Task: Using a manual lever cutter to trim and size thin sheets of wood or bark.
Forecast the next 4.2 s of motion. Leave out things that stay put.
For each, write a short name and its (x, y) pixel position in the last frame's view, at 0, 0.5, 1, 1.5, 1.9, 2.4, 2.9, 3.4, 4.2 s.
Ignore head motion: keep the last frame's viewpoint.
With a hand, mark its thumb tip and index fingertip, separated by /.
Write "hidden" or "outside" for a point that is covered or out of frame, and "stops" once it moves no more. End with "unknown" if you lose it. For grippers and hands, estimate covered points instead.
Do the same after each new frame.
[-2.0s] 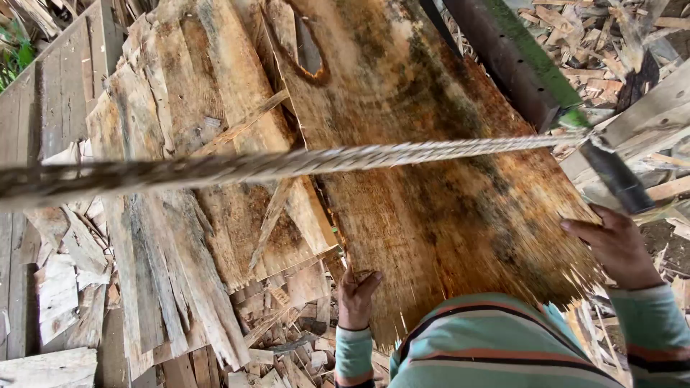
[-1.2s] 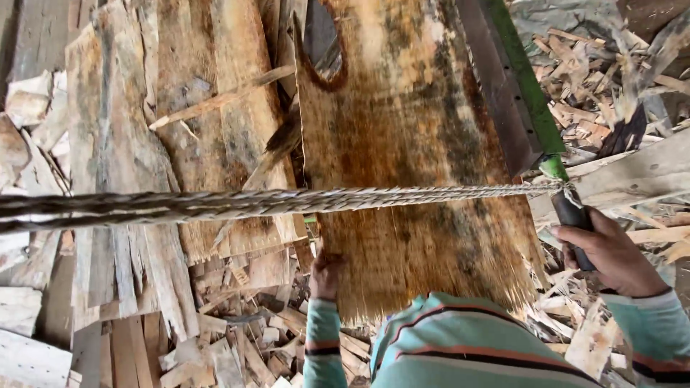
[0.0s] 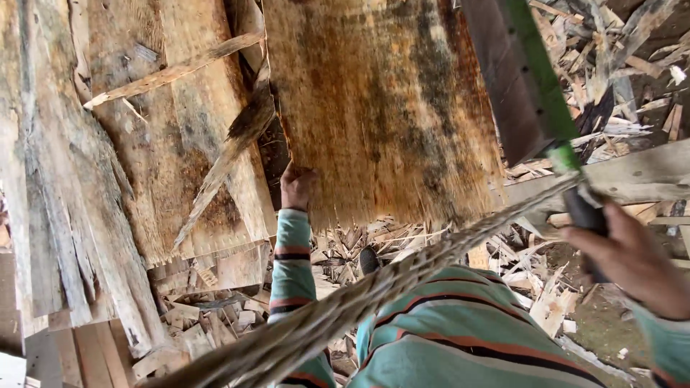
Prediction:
green cutter lever with blade and black handle: (528, 81) (496, 116) (539, 111) (536, 146) (536, 146) (536, 146) (536, 146) (581, 154) (599, 195)
wide mottled brown veneer sheet: (383, 102) (381, 103) (377, 126) (383, 136) (398, 137) (386, 135) (396, 133) (411, 146) (406, 145)
left hand: (313, 170)/(311, 159) (320, 170)/(316, 166) (322, 235)/(326, 230) (322, 257)/(323, 245) (362, 237)/(368, 228) (330, 248)/(353, 235) (329, 242)/(324, 225) (313, 232)/(328, 221) (335, 229)/(340, 220)
right hand: (562, 237)/(568, 210) (502, 253)/(515, 248) (568, 238)/(550, 240) (460, 247)/(486, 248) (434, 234)/(435, 232) (315, 273)/(332, 260) (508, 268)/(505, 261) (564, 245)/(557, 239) (561, 259)/(563, 245)

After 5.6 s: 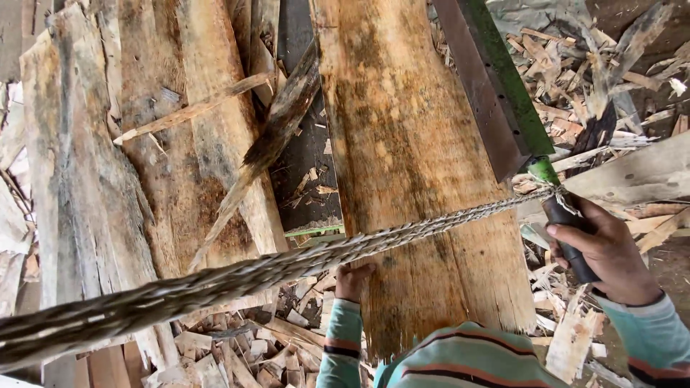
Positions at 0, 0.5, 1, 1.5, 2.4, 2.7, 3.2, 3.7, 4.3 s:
green cutter lever with blade and black handle: (505, 97) (506, 95) (509, 102) (494, 116) (508, 113) (507, 124) (506, 132) (506, 132) (488, 128)
wide mottled brown veneer sheet: (415, 162) (408, 137) (410, 126) (401, 116) (403, 125) (400, 158) (395, 166) (319, 134) (263, 175)
left hand: (368, 267)/(368, 258) (366, 212)/(362, 207) (368, 199)/(362, 190) (363, 177)/(357, 165) (366, 173)/(359, 173) (359, 205)/(363, 203) (323, 188)/(350, 188) (290, 174)/(287, 164) (354, 197)/(362, 196)
right hand: (553, 229)/(549, 208) (554, 237)/(553, 207) (544, 236)/(550, 213) (521, 243)/(530, 235) (542, 232)/(550, 235) (542, 243)/(556, 229) (461, 287)/(478, 253) (452, 226)/(469, 196) (528, 249)/(547, 226)

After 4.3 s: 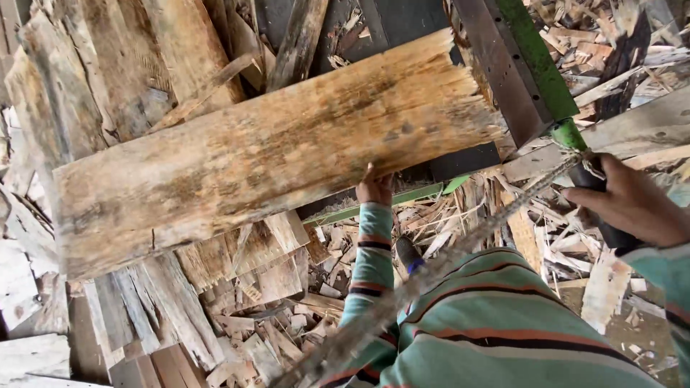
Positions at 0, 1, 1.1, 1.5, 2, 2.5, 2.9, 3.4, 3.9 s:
green cutter lever with blade and black handle: (523, 65) (505, 56) (504, 60) (568, 20) (515, 40) outside (532, 28) stops
wide mottled brown veneer sheet: (275, 156) (272, 144) (272, 144) (272, 144) (272, 144) (292, 135) (318, 199) (326, 195) (326, 199)
left hand: (370, 163)/(379, 160) (420, 154)/(415, 155) (492, 180)/(483, 163) outside (548, 189)/(539, 168) (367, 139)/(366, 143) (345, 225)/(349, 219) (326, 222)/(332, 223) (338, 203)/(327, 201)
right hand: (572, 196)/(593, 169) (543, 189)/(559, 184) (542, 192)/(566, 180) (611, 184)/(612, 168) (574, 186)/(586, 186) (622, 143)/(617, 150) (556, 172)/(563, 149) (478, 156)/(485, 117) (490, 157)/(495, 136)

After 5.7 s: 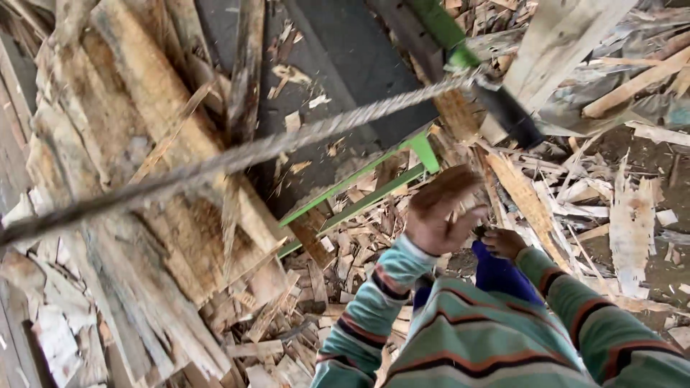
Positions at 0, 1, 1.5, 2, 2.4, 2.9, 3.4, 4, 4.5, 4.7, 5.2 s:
green cutter lever with blade and black handle: (433, 32) hidden hidden outside outside outside outside outside outside outside (425, 25)
narrow golden veneer strip: (458, 116) outside (424, 9) (484, 3) outside outside outside outside outside outside outside
right hand: (487, 239)/(477, 238) (446, 115)/(453, 108) (441, 106)/(440, 108) (469, 67)/(476, 66) (493, 8)/(499, 7) outside (390, 70)/(378, 62) (502, 96)/(510, 72) (499, 97)/(506, 51) (498, 95)/(504, 46) (482, 136)/(493, 118)

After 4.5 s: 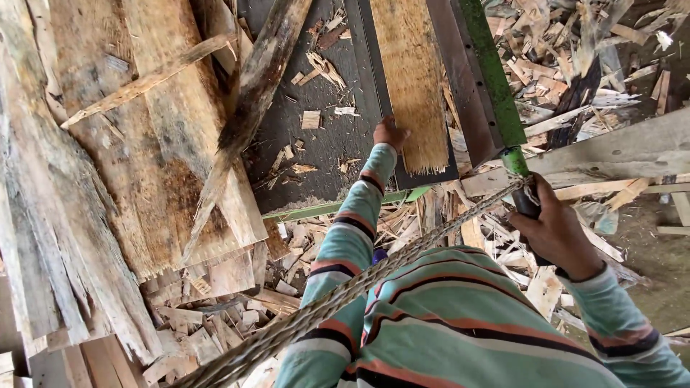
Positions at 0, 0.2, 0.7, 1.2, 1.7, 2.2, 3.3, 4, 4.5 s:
green cutter lever with blade and black handle: (485, 81) (485, 85) (461, 98) (476, 82) (469, 113) (456, 122) (467, 101) (476, 85) (443, 101)
narrow golden veneer strip: (410, 75) (412, 80) (413, 80) (363, 107) (338, 141) (330, 137) (317, 97) (325, 124) (327, 137)
left hand: (408, 131)/(394, 117) (408, 128)/(393, 115) (405, 125)/(397, 118) (329, 196)/(332, 181) (218, 168)/(223, 155) (211, 146)/(220, 131) (308, 116)/(318, 117) (323, 130)/(317, 129) (327, 139)/(326, 140)
right hand: (509, 217)/(527, 178) (509, 216)/(528, 175) (473, 215)/(487, 202) (501, 218)/(518, 200) (488, 227)/(511, 206) (481, 229)/(494, 216) (484, 208)/(507, 209) (508, 213)/(525, 193) (464, 221)/(479, 213)

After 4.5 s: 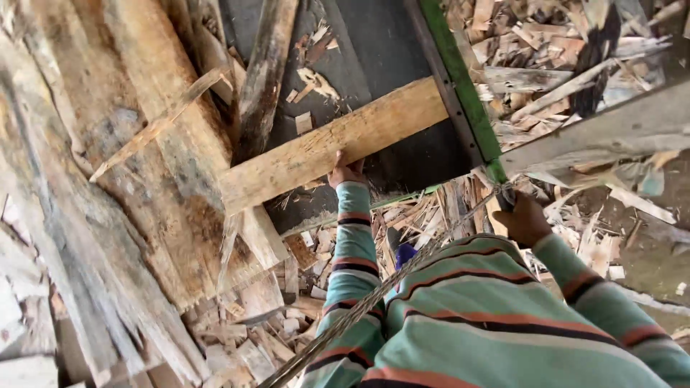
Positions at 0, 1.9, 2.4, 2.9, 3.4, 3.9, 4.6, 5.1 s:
green cutter lever with blade and black handle: (458, 92) (470, 71) (455, 109) (455, 109) (455, 109) (455, 109) (455, 109) hidden
dark weathered tapered wood strip: (257, 108) (257, 108) (289, 101) (366, 110) (492, 157) hidden hidden hidden
left hand: (337, 148)/(336, 148) (236, 179)/(215, 156) (298, 185)/(301, 176) (390, 171)/(389, 172) (439, 195)/(432, 171) (262, 259)/(271, 255) (252, 245)/(233, 247) (171, 330)/(150, 346)
right hand: (495, 214)/(510, 203) (530, 203)/(540, 195) (429, 261)/(433, 246) (444, 230)/(440, 214) (521, 199)/(508, 187) (445, 232)/(438, 224) (438, 231)/(437, 222) (366, 277)/(365, 265)

